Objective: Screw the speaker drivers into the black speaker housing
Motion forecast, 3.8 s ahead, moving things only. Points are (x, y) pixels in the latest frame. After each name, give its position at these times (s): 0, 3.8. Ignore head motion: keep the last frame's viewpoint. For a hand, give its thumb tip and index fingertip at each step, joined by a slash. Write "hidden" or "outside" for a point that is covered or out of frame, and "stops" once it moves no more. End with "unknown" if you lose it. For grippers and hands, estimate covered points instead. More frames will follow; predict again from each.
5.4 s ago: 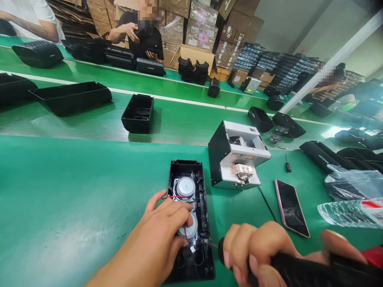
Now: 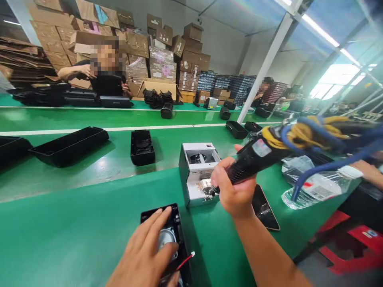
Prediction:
black electric screwdriver: (254, 158) (236, 164)
right hand: (217, 165)/(236, 149) (214, 175)/(230, 154)

